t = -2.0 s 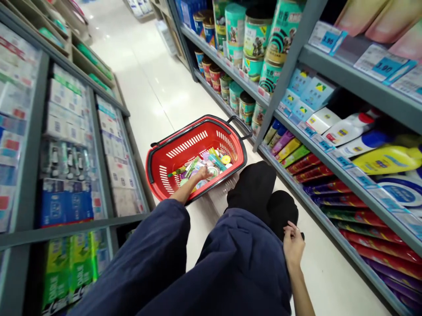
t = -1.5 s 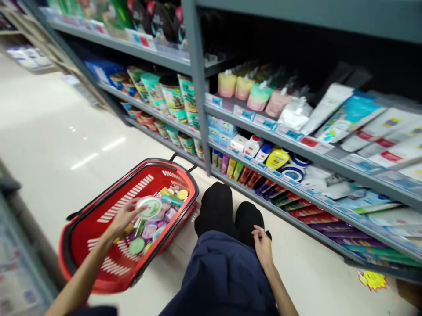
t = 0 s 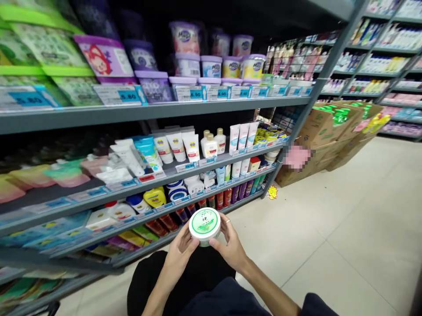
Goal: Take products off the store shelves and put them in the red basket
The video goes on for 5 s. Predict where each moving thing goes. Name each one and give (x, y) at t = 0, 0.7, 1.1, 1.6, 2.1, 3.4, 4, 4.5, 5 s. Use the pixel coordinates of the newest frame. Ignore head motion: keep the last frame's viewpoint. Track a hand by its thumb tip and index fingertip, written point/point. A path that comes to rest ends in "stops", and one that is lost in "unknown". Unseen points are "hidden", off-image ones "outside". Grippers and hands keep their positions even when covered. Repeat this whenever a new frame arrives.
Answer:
white tub with green-label lid: (204, 225) (178, 216) (160, 170) hidden outside (300, 66) (297, 72) (295, 76) (294, 75)
left hand: (200, 235)/(196, 216) (169, 227)/(172, 212) unknown
right hand: (209, 241)/(216, 213) (181, 231)/(189, 206) (161, 198)/(189, 164) unknown

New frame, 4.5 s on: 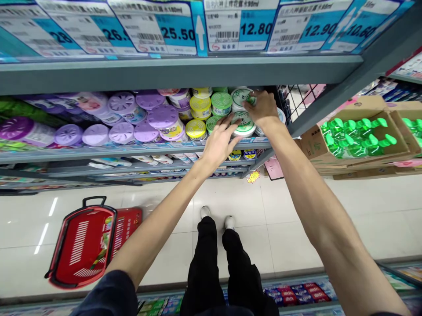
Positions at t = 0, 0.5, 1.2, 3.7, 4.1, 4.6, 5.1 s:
white tub with blue-label lid: hidden hidden hidden hidden (7, 285) outside outside
left hand: (240, 137)/(241, 122) (240, 136)/(236, 120) (233, 140)/(231, 140) unknown
right hand: (239, 101)/(248, 97) (248, 102)/(248, 98) (251, 139)/(251, 138) (121, 234)/(127, 228) (97, 258)/(106, 252) outside outside/(192, 310)

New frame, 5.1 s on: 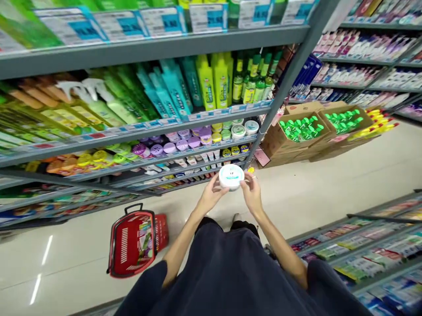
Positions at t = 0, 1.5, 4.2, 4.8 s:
white tub with blue-label lid: (231, 176) (247, 137) (247, 113) (252, 122)
left hand: (229, 188)/(223, 172) (254, 142)/(242, 131) (252, 118)/(243, 112) (256, 131)/(249, 118)
right hand: (240, 181)/(241, 172) (258, 140)/(256, 131) (255, 165)/(251, 159) (258, 168)/(253, 163)

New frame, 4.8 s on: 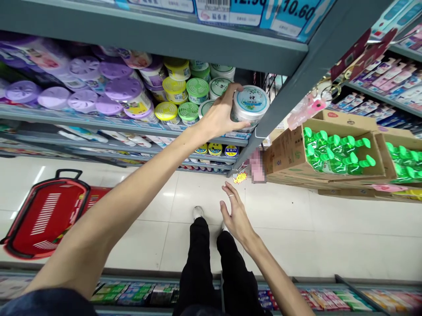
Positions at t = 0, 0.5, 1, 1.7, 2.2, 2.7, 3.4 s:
white tub with blue-label lid: hidden hidden hidden (24, 226) (60, 216) outside outside
left hand: (248, 126)/(244, 90) (179, 228)/(179, 217) (104, 273)/(106, 270) (19, 265)/(35, 260) (75, 209)/(77, 210) unknown
right hand: (223, 202)/(221, 187) (210, 233)/(206, 226) (150, 249)/(154, 250) (86, 234)/(99, 220) (83, 216)/(93, 207) (82, 217)/(91, 209) outside

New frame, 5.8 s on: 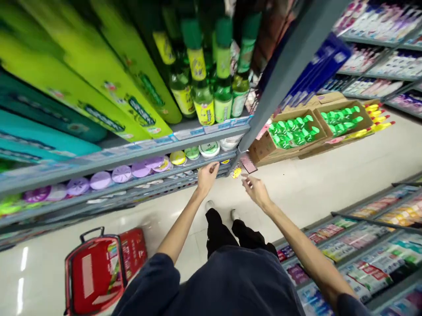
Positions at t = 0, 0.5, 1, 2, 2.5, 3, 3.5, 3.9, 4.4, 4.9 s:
white tub with blue-label lid: (230, 135) (231, 125) (231, 125) hidden hidden hidden hidden hidden hidden hidden
teal spray bottle: (111, 249) (111, 249) (111, 249) (111, 249) (111, 249) (111, 249) (111, 250) (71, 292) outside hidden
left hand: (219, 164)/(219, 163) (222, 155)/(220, 153) (222, 155)/(222, 154) unknown
right hand: (242, 180)/(239, 176) (233, 153)/(233, 150) (233, 151)/(233, 151) unknown

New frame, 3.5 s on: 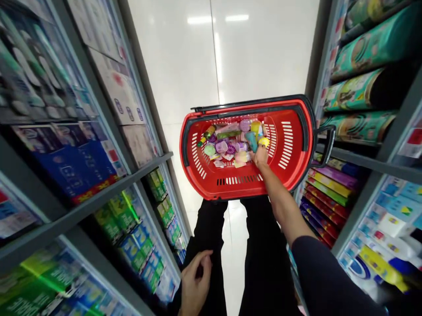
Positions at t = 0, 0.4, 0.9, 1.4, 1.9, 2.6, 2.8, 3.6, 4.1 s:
teal spray bottle: (253, 142) (248, 181) hidden hidden hidden hidden hidden hidden hidden
left hand: (209, 259)/(212, 255) (239, 227)/(234, 197) unknown
right hand: (252, 152)/(259, 148) (257, 194)/(262, 189) unknown

